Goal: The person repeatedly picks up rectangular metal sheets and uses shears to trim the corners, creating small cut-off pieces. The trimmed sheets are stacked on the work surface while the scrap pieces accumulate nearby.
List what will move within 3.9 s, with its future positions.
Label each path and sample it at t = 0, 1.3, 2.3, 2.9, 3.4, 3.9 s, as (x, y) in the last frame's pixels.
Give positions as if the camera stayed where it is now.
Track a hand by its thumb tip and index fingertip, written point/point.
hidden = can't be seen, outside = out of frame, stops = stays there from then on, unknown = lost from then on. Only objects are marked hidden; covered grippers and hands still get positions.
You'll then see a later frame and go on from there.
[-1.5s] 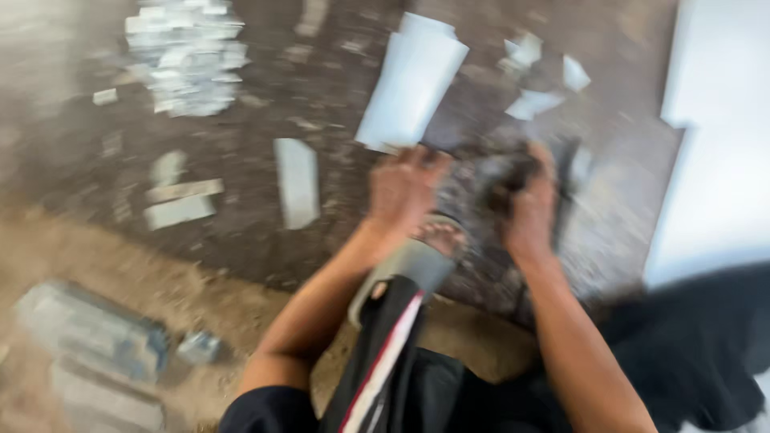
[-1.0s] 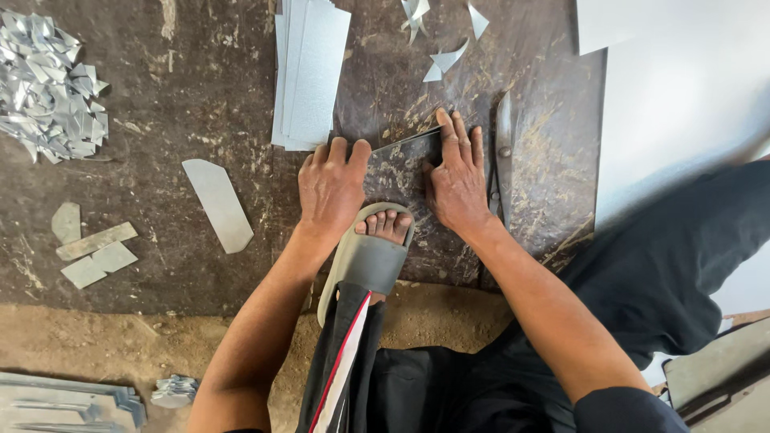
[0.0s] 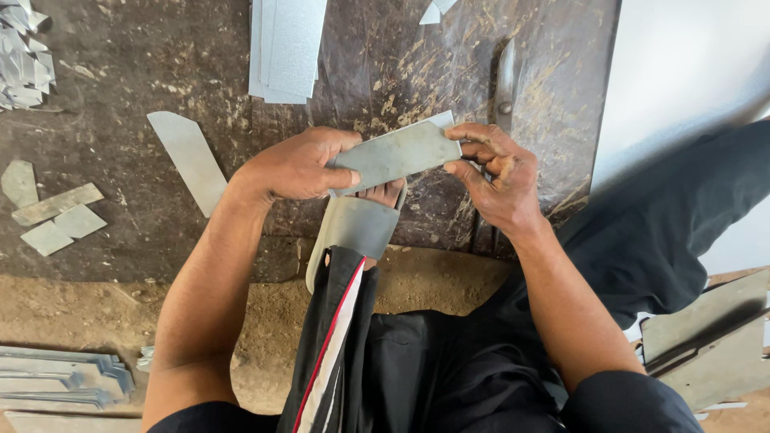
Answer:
metal shears: (502, 114) (502, 114) (502, 114) (499, 127) (496, 152) (491, 98)
dull gray metal template: (395, 156) (437, 128) (399, 101) (364, 93) (364, 91) (355, 44)
shiny metal sheets: (397, 152) (441, 127) (400, 98) (363, 91) (364, 88) (355, 41)
left hand: (356, 180)/(365, 168) (402, 164)/(409, 96) (417, 104)/(412, 68) (371, 92)/(364, 57) (369, 87)/(366, 50) (361, 37)/outside
right hand: (446, 167)/(454, 132) (486, 132)/(485, 119) (451, 142)/(492, 62) (466, 200)/(505, 200) (484, 215)/(475, 210) (468, 197)/(460, 192)

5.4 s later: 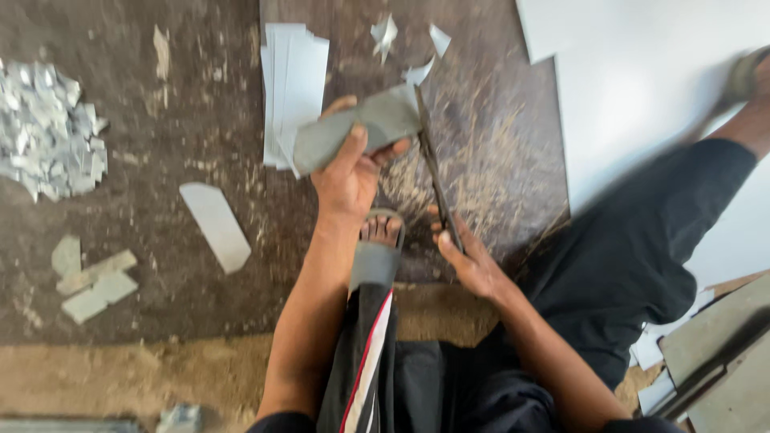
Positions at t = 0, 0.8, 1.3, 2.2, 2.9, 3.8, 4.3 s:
metal shears: (433, 168) (416, 165) (408, 166) (433, 197) (430, 231) (428, 219) (471, 185)
dull gray metal template: (357, 130) (333, 122) (314, 112) (349, 140) (423, 173) (361, 176) (345, 163)
shiny metal sheets: (357, 127) (330, 121) (314, 111) (349, 138) (426, 164) (361, 172) (347, 157)
left hand: (358, 129)/(349, 99) (343, 115)/(341, 84) (334, 105)/(336, 74) (371, 137)/(378, 95) (420, 167)/(409, 138) (356, 152)/(347, 121) (340, 149)/(326, 120)
right hand: (441, 233)/(433, 220) (429, 231)/(430, 229) (419, 219)/(425, 224) (438, 232)/(464, 244) (439, 183)/(442, 182) (449, 255)/(458, 249) (454, 239)/(466, 260)

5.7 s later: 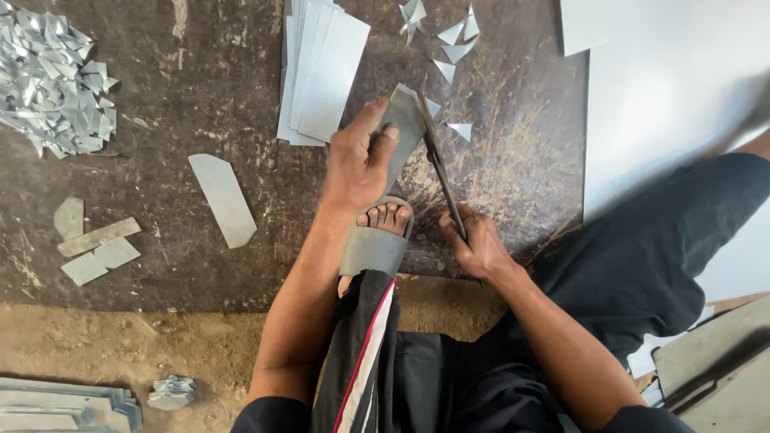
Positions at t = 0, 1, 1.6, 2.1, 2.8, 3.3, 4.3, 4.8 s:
metal shears: (439, 168) (439, 168) (436, 176) (438, 170) (442, 166) (433, 172) (412, 186) (412, 186)
dull gray metal template: (398, 138) (404, 153) (387, 154) (387, 162) (365, 123) (403, 174) (425, 169) (434, 174)
shiny metal sheets: (399, 135) (404, 150) (387, 154) (387, 161) (367, 123) (398, 177) (396, 179) (387, 182)
left hand: (396, 127)/(394, 93) (403, 147)/(398, 114) (397, 151)/(403, 120) (407, 149)/(422, 116) (396, 94)/(406, 57) (402, 168)/(397, 132) (408, 174)/(409, 166) (391, 164)/(394, 149)
right hand: (443, 219)/(446, 222) (441, 224)/(437, 216) (440, 228)/(442, 225) (441, 224)/(438, 214) (448, 218)/(477, 235) (411, 184)/(416, 183) (428, 190)/(433, 198) (440, 190)/(435, 188)

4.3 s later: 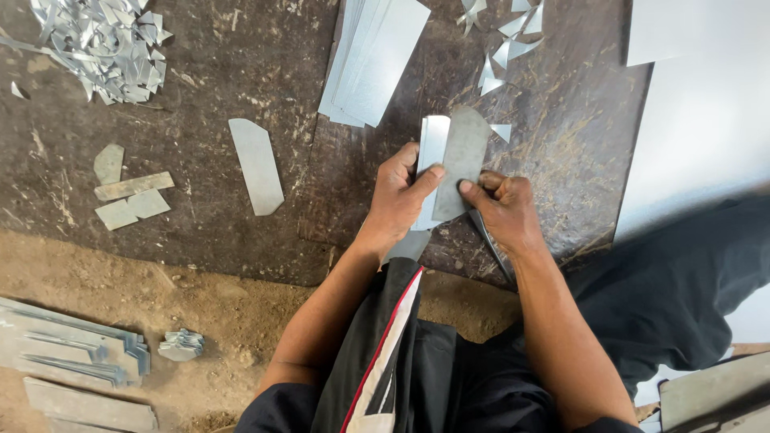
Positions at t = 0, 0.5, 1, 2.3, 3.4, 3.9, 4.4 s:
dull gray metal template: (461, 162) (469, 169) (513, 169) (482, 180) (498, 147) (491, 151) (539, 182)
shiny metal sheets: (430, 168) (423, 169) (223, 215) (259, 165) stops
shiny metal sheets: (387, 60) (387, 60) (387, 60) (340, 12) (490, 148) (483, 149) (540, 175)
left hand: (444, 164)/(446, 156) (430, 151)/(435, 136) (208, 195)/(208, 182) (342, 37)/(306, 13) (406, 65)/(367, 27) (365, 75)/(362, 70) (491, 194)/(488, 157)
right hand: (461, 184)/(464, 192) (472, 185)/(468, 182) (522, 190)/(553, 200) (491, 197)/(485, 191) (494, 170)/(487, 160) (486, 176)/(479, 169) (535, 203)/(538, 189)

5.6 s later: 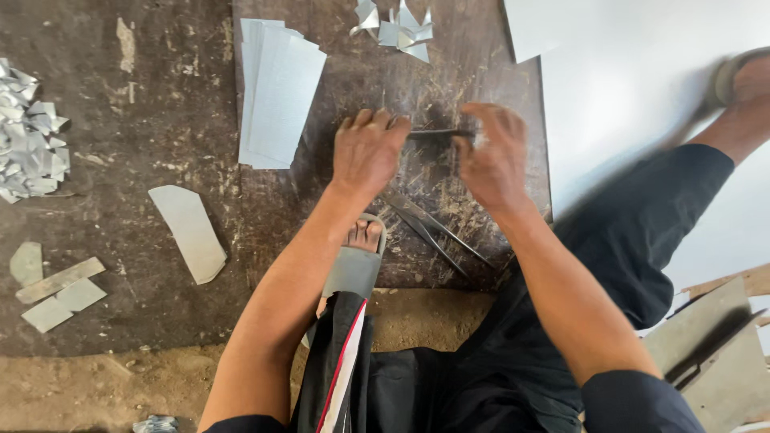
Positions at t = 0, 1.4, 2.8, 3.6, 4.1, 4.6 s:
dull gray metal template: (427, 133) (411, 180) (374, 199) (401, 203) (379, 196) (365, 196)
shiny metal sheets: (427, 132) (411, 177) (374, 196) (403, 201) (382, 193) (363, 194)
left hand: (397, 126)/(410, 113) (379, 190)/(368, 156) (340, 199)/(333, 184) (363, 230)/(368, 175) (372, 236)/(358, 150) (373, 196)/(371, 168)
right hand: (467, 128)/(461, 131) (462, 187)/(460, 185) (422, 220)/(436, 183) (451, 208)/(451, 205) (436, 203)/(434, 197) (414, 223)/(422, 163)

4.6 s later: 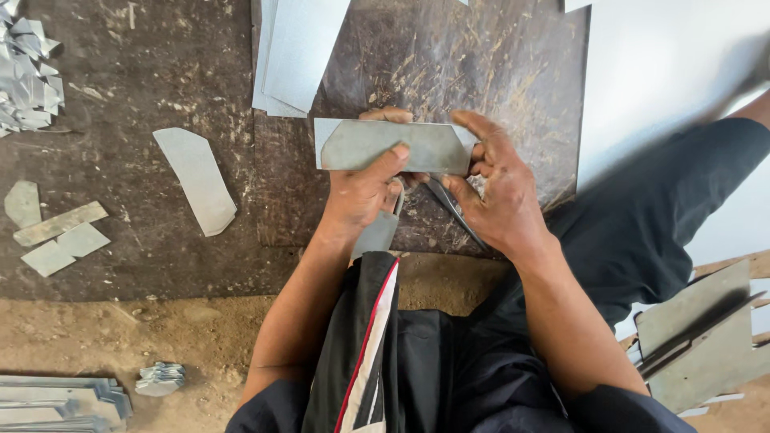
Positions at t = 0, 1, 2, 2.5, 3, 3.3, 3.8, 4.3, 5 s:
metal shears: (445, 202) (440, 194) (437, 130) (437, 132) (430, 134) (424, 134) (415, 131) (400, 130) (404, 126)
dull gray metal template: (395, 147) (325, 131) (342, 80) (341, 84) (342, 78) (336, 85) (323, 82) (292, 60) (312, 77)
shiny metal sheets: (393, 144) (323, 129) (339, 79) (338, 83) (339, 77) (333, 83) (320, 81) (289, 57) (307, 74)
left hand: (405, 148)/(403, 117) (319, 129)/(312, 100) (338, 77)/(332, 46) (338, 80)/(330, 49) (338, 71)/(330, 40) (333, 76)/(326, 43) (325, 72)/(319, 39) (304, 43)/(305, 8) (326, 64)/(327, 29)
right hand: (444, 180)/(462, 113) (453, 240)/(464, 240) (438, 202)/(430, 187) (439, 199)/(430, 178) (426, 191)/(431, 192) (427, 189)/(427, 179) (421, 189)/(421, 185) (413, 186)/(413, 183) (417, 189)/(412, 183)

